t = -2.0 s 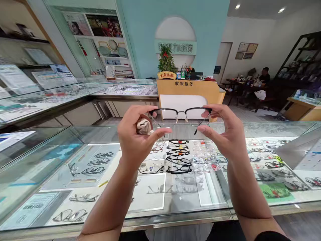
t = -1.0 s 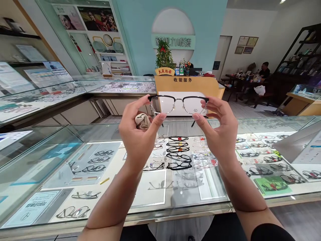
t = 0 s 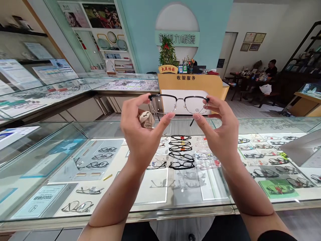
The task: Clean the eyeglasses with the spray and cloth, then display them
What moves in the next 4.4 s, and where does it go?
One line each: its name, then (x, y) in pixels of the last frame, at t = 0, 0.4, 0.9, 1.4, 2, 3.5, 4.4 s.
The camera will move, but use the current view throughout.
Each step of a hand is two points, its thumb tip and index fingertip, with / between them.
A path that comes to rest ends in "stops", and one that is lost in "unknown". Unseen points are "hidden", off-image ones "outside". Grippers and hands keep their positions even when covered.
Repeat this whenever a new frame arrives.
beige cleaning cloth: (146, 120) (147, 120) (150, 119) (150, 119) (149, 120) (153, 117) (152, 121)
left hand: (176, 115)/(152, 97) (178, 117)/(152, 100) (179, 115)/(156, 101) (177, 114)/(157, 103) (178, 116)/(155, 100) (175, 114)/(149, 93) (178, 117)/(149, 96)
right hand: (194, 115)/(203, 96) (195, 115)/(202, 96) (197, 114)/(205, 95) (198, 114)/(206, 94) (196, 115)/(204, 97) (190, 117)/(204, 94) (212, 107)/(207, 102)

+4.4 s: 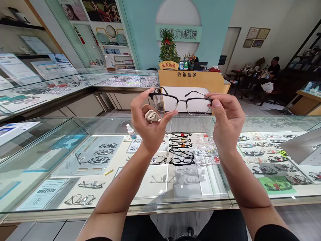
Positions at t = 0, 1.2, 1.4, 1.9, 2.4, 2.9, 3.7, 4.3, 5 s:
black half-rim eyeglasses: (181, 103) (187, 104) (193, 110) (193, 115) (192, 116) (195, 107) (176, 115) (155, 162) (155, 162)
beige cleaning cloth: (152, 116) (159, 116) (168, 120) (168, 122) (168, 123) (167, 120) (159, 128) (151, 144) hidden
left hand: (178, 113)/(149, 92) (183, 115)/(159, 90) (190, 124)/(172, 97) (191, 127)/(178, 101) (192, 131)/(176, 103) (190, 118)/(174, 100) (179, 120)/(176, 123) (152, 144)/(152, 146) (153, 149)/(152, 150)
right hand: (214, 103)/(208, 98) (214, 101)/(205, 96) (197, 112)/(195, 110) (196, 116)/(195, 121) (196, 118)/(193, 121) (198, 108)/(196, 111) (183, 122)/(178, 120) (192, 132)/(199, 143) (181, 136)/(193, 146)

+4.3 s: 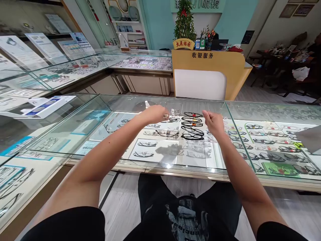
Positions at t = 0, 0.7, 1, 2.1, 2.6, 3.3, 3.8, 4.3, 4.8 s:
beige cleaning cloth: (165, 116) hidden hidden (129, 126) stops
brown round-frame eyeglasses: (171, 120) (171, 120) (171, 120) (173, 116) (182, 103) (211, 75) (208, 77) (204, 83) (208, 80)
left hand: (166, 118)/(165, 121) (166, 124)/(165, 125) (156, 121)/(156, 118) (170, 120)/(167, 119) (178, 106)/(175, 109) (210, 82)/(200, 89) (206, 84)/(198, 88) (201, 88)/(197, 92) (208, 87)/(203, 91)
right hand: (203, 110)/(208, 121) (193, 112)/(202, 122) (192, 113)/(201, 123) (198, 112)/(212, 123) (198, 107)/(207, 117) (207, 85)/(208, 93) (210, 86)/(212, 94) (234, 73)/(232, 76) (209, 85)/(218, 79)

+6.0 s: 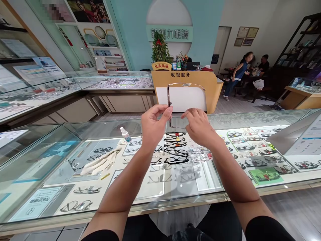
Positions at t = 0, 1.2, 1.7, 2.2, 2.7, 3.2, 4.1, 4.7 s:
brown round-frame eyeglasses: (173, 105) (181, 115) (185, 124) (178, 134) (169, 140) (176, 135) (180, 133) (181, 133)
small white spray bottle: (125, 135) hidden (123, 134) (153, 141) (159, 144) (162, 145) (122, 136) (122, 135)
left hand: (173, 107)/(171, 109) (127, 118)/(127, 115) (134, 133)/(129, 131) (147, 121)/(160, 136) (163, 133)/(165, 143) (171, 139)/(168, 145) (129, 136)/(125, 133) (124, 137)/(116, 129)
right hand: (190, 124)/(181, 119) (177, 126)/(172, 121) (181, 131)/(179, 132) (176, 137)/(173, 142) (170, 144)/(167, 150) (176, 136)/(171, 141) (182, 132)/(176, 134) (182, 132)/(176, 135)

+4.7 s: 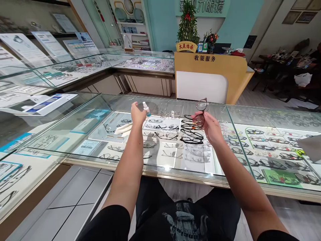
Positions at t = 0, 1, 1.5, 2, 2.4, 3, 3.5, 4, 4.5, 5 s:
beige cleaning cloth: (124, 130) (141, 119) (192, 105) (195, 105) (196, 104) (194, 99) (194, 99) (197, 103) (199, 104) (207, 110)
brown round-frame eyeglasses: (201, 113) (200, 113) (212, 82) (205, 85) (206, 83) (204, 83) (200, 84) (202, 86) (203, 86) (210, 87)
left hand: (145, 111)/(139, 103) (138, 108)/(138, 111) (195, 85)/(189, 90) (201, 89)/(199, 96) (204, 92)/(200, 106) (206, 96)/(198, 107) (208, 103)/(198, 104) (202, 92)/(197, 102) (207, 101)/(204, 99) (209, 91)/(204, 102)
right hand: (203, 112)/(195, 115) (203, 112)/(194, 115) (217, 81)/(201, 86) (206, 87)/(193, 90) (207, 84)/(194, 89) (205, 87)/(193, 89) (203, 88)/(191, 90) (201, 92)/(186, 95) (205, 87)/(194, 91) (208, 90)/(197, 94)

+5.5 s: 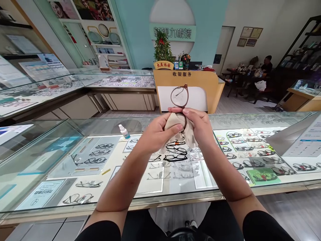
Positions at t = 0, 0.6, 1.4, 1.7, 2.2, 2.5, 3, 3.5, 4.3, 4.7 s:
beige cleaning cloth: (179, 129) (176, 130) (166, 118) (167, 118) (167, 123) (169, 118) (168, 123) (168, 123) (168, 121) (168, 119)
brown round-frame eyeglasses: (180, 107) (182, 106) (179, 120) (178, 121) (180, 121) (182, 121) (181, 122) (179, 123) (179, 117) (186, 107)
left hand: (187, 124)/(183, 122) (175, 113)/(175, 126) (172, 111)/(170, 119) (180, 121)/(174, 117) (171, 108)/(170, 120) (180, 118)/(176, 115) (171, 109)/(171, 119) (172, 108)/(171, 118) (164, 103)/(169, 114) (164, 101)/(166, 113)
right hand: (182, 109)/(172, 111) (183, 107)/(174, 109) (176, 118)/(173, 127) (176, 120)/(176, 131) (177, 119)/(175, 129) (180, 116)/(178, 126) (178, 119)/(177, 130) (176, 121)/(175, 133) (178, 115)/(173, 125) (189, 106)/(180, 113)

